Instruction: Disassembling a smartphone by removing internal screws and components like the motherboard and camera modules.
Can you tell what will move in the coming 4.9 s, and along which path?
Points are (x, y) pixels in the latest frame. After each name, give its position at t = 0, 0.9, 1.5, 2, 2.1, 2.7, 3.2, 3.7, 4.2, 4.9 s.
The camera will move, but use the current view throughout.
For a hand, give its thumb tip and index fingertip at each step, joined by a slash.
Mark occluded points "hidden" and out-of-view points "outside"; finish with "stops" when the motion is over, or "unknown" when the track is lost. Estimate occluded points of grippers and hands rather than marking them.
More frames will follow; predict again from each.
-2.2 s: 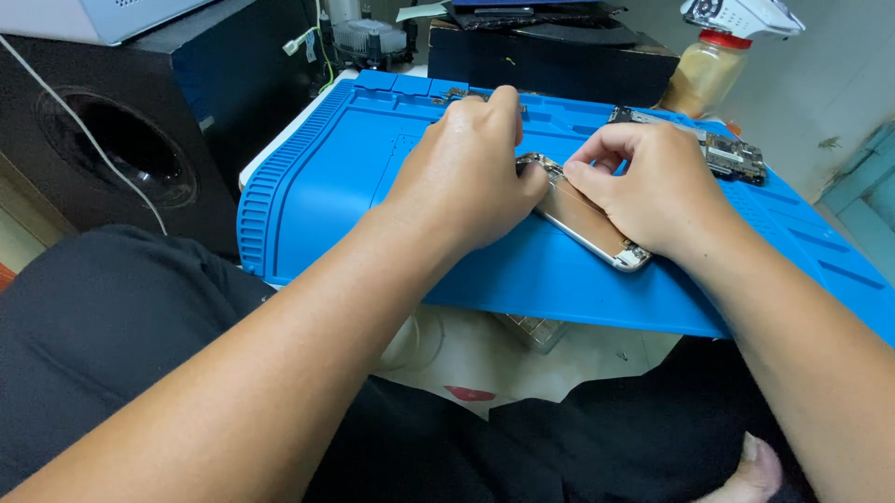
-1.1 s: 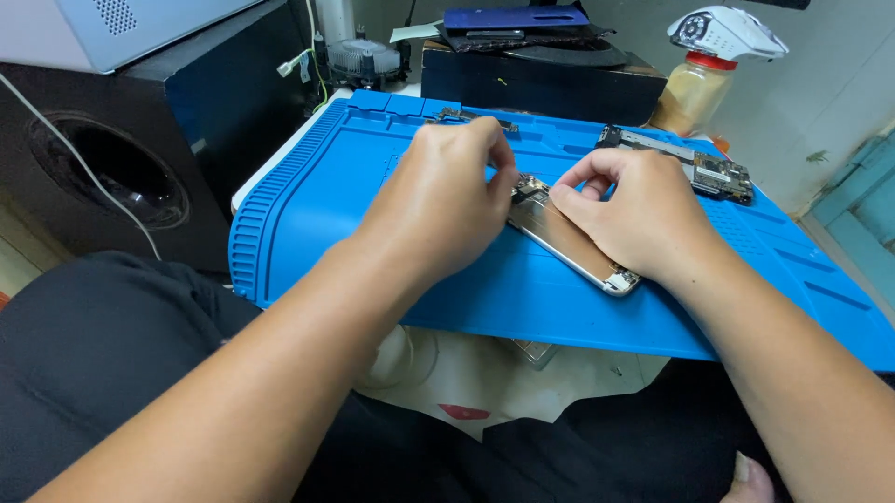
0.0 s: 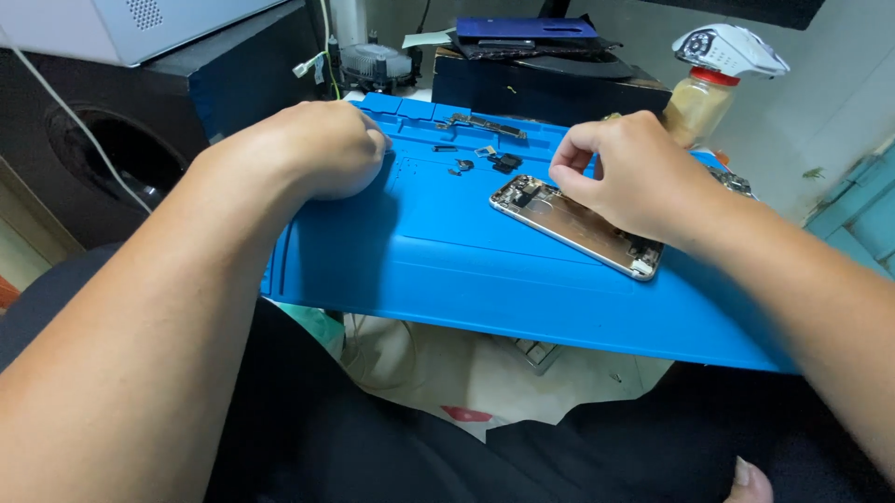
gold phone back housing: (576, 228) (555, 206) (563, 218) stops
black precision screwdriver: hidden (385, 23) (461, 93) (460, 116) (460, 116) (500, 108) (478, 111) (512, 104) (519, 104) (507, 102)
left hand: (370, 135)/(373, 138) (399, 43)/(398, 8) (489, 128)/(451, 44) (489, 149)/(455, 51) (489, 150)/(454, 53) (509, 146)/(519, 30) (496, 136)/(480, 33) (512, 152)/(541, 34) (515, 122)/(545, 30) (511, 135)/(523, 22)
right hand: (561, 165)/(558, 177) (510, 210)/(542, 166) (518, 232)/(507, 187) (515, 236)/(504, 193) (515, 237)/(504, 192) (516, 235)/(505, 193) (516, 234)/(507, 189) (517, 233)/(506, 192) (517, 233)/(512, 191) (518, 230)/(515, 186)

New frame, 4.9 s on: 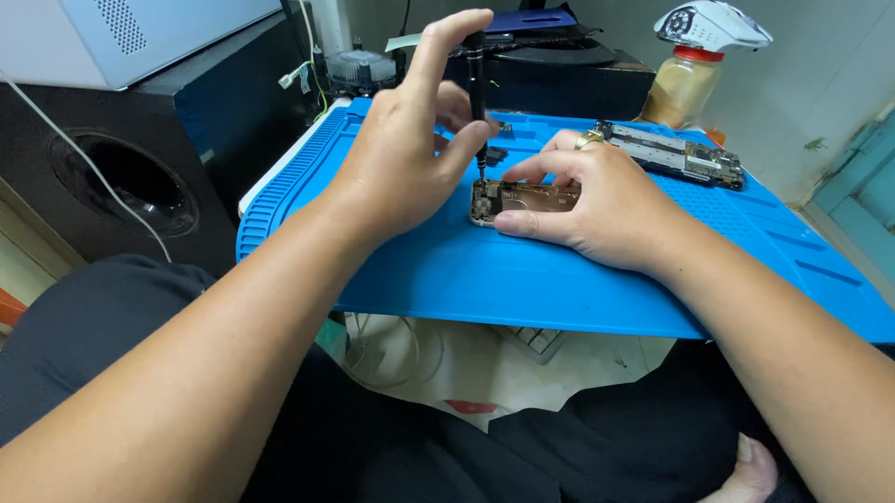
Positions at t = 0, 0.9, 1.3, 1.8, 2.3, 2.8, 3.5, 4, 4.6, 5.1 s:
gold phone back housing: (550, 201) (532, 216) (538, 215) (547, 214) (544, 216) (547, 217) (554, 211) (554, 211) (531, 202) (537, 215)
black precision screwdriver: (477, 98) (330, 70) (297, 51) (421, 108) (422, 108) (403, 94) (310, 64) (316, 68) (354, 76) (352, 72)
small black flex cable: hidden hidden hidden (488, 201) (488, 201) (488, 201) (488, 201) (488, 201) (487, 200) (496, 184)
left hand: (485, 130)/(483, 19) (356, 81)/(339, 71) (319, 57)/(298, 47) (446, 122)/(437, 107) (447, 119)/(441, 108) (428, 102)/(419, 88) (296, 32)/(303, 42) (311, 44)/(307, 45) (379, 79)/(372, 69) (377, 74)/(371, 65)
right hand: (501, 223)/(498, 180) (487, 194)/(479, 189) (487, 190)/(487, 190) (503, 186)/(497, 186) (485, 190)/(486, 191) (481, 179)/(486, 185) (392, 129)/(394, 129) (439, 101)/(426, 94) (480, 217)/(475, 212) (508, 177)/(498, 172)

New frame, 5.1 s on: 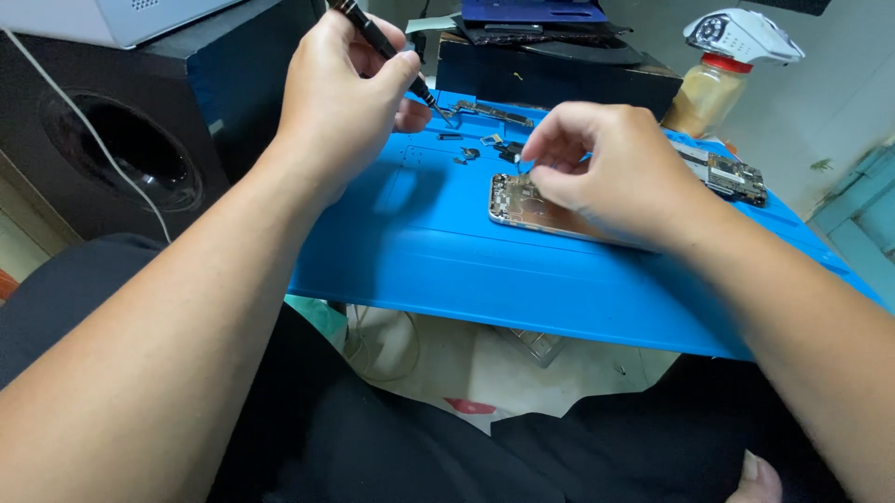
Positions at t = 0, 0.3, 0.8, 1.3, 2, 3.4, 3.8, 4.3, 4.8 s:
gold phone back housing: (562, 217) (577, 214) (577, 214) (577, 214) (566, 205) (576, 184) (613, 131) (582, 175) (577, 179)
black precision screwdriver: (385, 49) (355, 30) (352, 34) (349, 38) (471, 100) (376, 53) (380, 52) (537, 71) (534, 143)
small black flex cable: (523, 182) (522, 142) (443, 140) (364, 138) stops
tiny silver metal piece: hidden hidden hidden hidden hidden hidden (604, 132) (569, 190) hidden
left hand: (410, 54)/(404, 44) (374, 27)/(365, 20) outside (344, 1)/(344, 12) (496, 122)/(487, 96) (370, 14)/outside (376, 15)/(377, 4) (515, 112)/(536, 113) (538, 160)/(522, 153)
right hand: (537, 176)/(527, 169) (543, 129)/(535, 106) (396, 97)/(376, 82) (538, 146)/(534, 125) (553, 227)/(547, 180) (578, 198)/(569, 135) (641, 137)/(615, 121) (600, 176)/(578, 150) (593, 179)/(578, 160)

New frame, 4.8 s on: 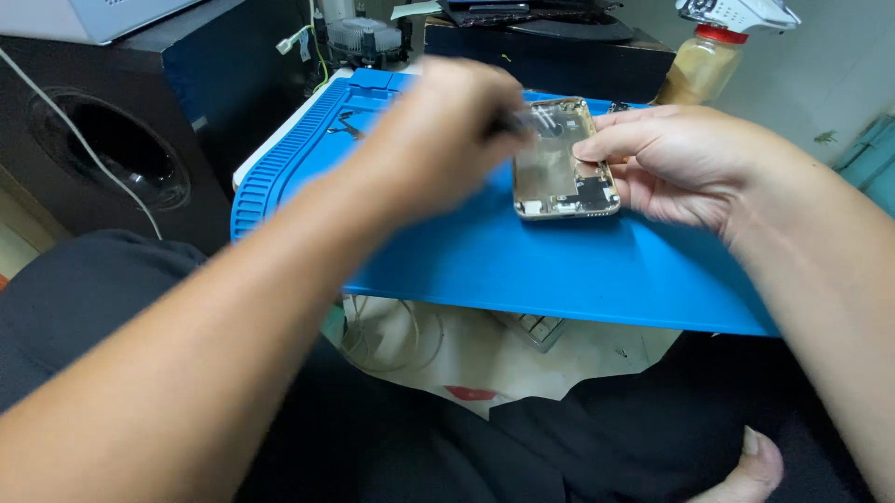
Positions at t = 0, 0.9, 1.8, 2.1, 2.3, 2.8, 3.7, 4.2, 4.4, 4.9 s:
gold phone back housing: (564, 159) (573, 141) (571, 166) (573, 153) (578, 148) (615, 107) (561, 111) (569, 97) (569, 78) (570, 74)
black precision screwdriver: (515, 123) hidden (414, 64) (428, 67) (431, 66) (422, 85) (470, 138) (470, 127) (467, 119) (463, 99)
left hand: (520, 140)/(504, 133) outside/(385, 4) (415, 3)/(434, 38) (444, 34)/(449, 50) (447, 39)/(452, 53) (462, 39)/(452, 71) (522, 119)/(488, 154) (521, 110)/(505, 143) (520, 99)/(502, 131) (521, 70)/(493, 110)
right hand: (579, 158)/(563, 139) (592, 142)/(584, 99) (585, 132)/(564, 123) (597, 110)/(574, 96) (604, 104)/(582, 88) (630, 104)/(617, 80) (595, 117)/(607, 42) (596, 121)/(607, 26) (594, 110)/outside (610, 90)/outside

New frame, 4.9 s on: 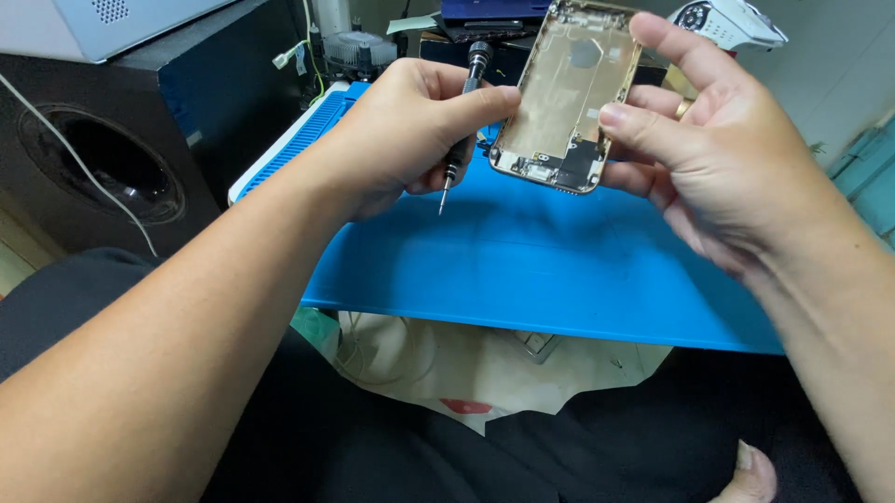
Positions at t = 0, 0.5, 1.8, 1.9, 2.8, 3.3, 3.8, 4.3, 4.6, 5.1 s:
gold phone back housing: (566, 98) (558, 128) (534, 199) (536, 199) (536, 201) (539, 198) (538, 201) (537, 203) (542, 202) (530, 205)
black precision screwdriver: (461, 123) (463, 142) (439, 145) (449, 153) (486, 179) stops
left hand: (518, 95)/(491, 133) (512, 121)/(498, 158) (471, 195)/(474, 194) (478, 204)/(477, 203) (512, 224)/(520, 209) (513, 225)/(521, 210) stops
right hand: (605, 116)/(629, 22) (600, 143)/(588, 91) (544, 216)/(556, 226) (550, 214)/(558, 223) (561, 213)/(573, 229) (572, 198)/(586, 209) (580, 207)/(553, 183) (575, 194)/(555, 168) (576, 196)/(562, 169) (558, 215)/(537, 175)

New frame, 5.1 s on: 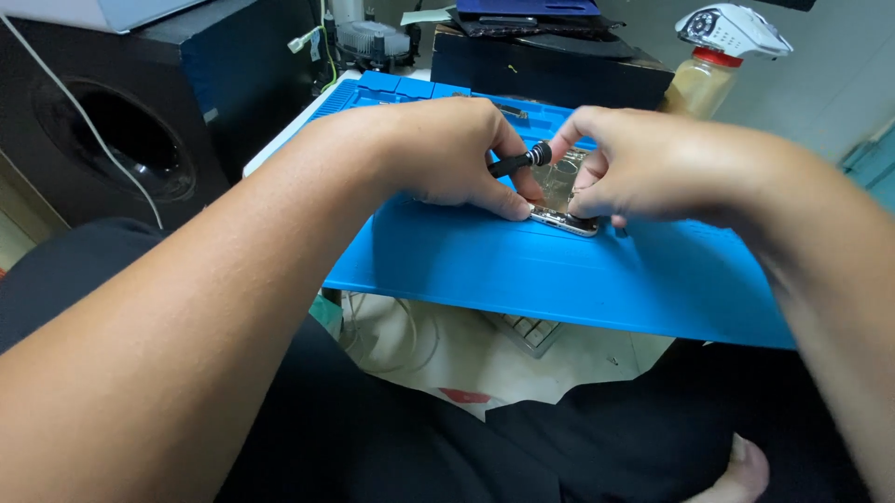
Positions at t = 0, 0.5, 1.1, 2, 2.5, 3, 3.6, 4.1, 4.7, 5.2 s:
gold phone back housing: (561, 187) (566, 188) (571, 185) (576, 193) (582, 110) (530, 88) (534, 103) stops
black precision screwdriver: (508, 165) (508, 165) (511, 166) outside outside (388, 5) (384, 46) (403, 30) (468, 81) (481, 86)
black phone chassis with silver plate: (726, 162) (726, 162) (726, 162) (726, 162) (726, 162) (726, 162) (678, 156) (673, 143) (598, 192) (605, 191)
left hand: (527, 216)/(535, 206) (529, 214)/(533, 205) (530, 212)/(536, 204) outside/(424, 2) (416, 2)/(422, 11) (424, 8)/(430, 20) outside/(435, 28) (425, 38)/outside (484, 93)/(454, 6) (495, 100)/(471, 4)
right hand: (573, 207)/(553, 167) (590, 208)/(571, 166) (575, 207)/(566, 184) (512, 179)/(580, 133) (561, 105)/(580, 43) (546, 134)/(509, 48) (616, 148)/(620, 90) (649, 184)/(650, 99) (587, 231)/(561, 176) (585, 228)/(561, 173)

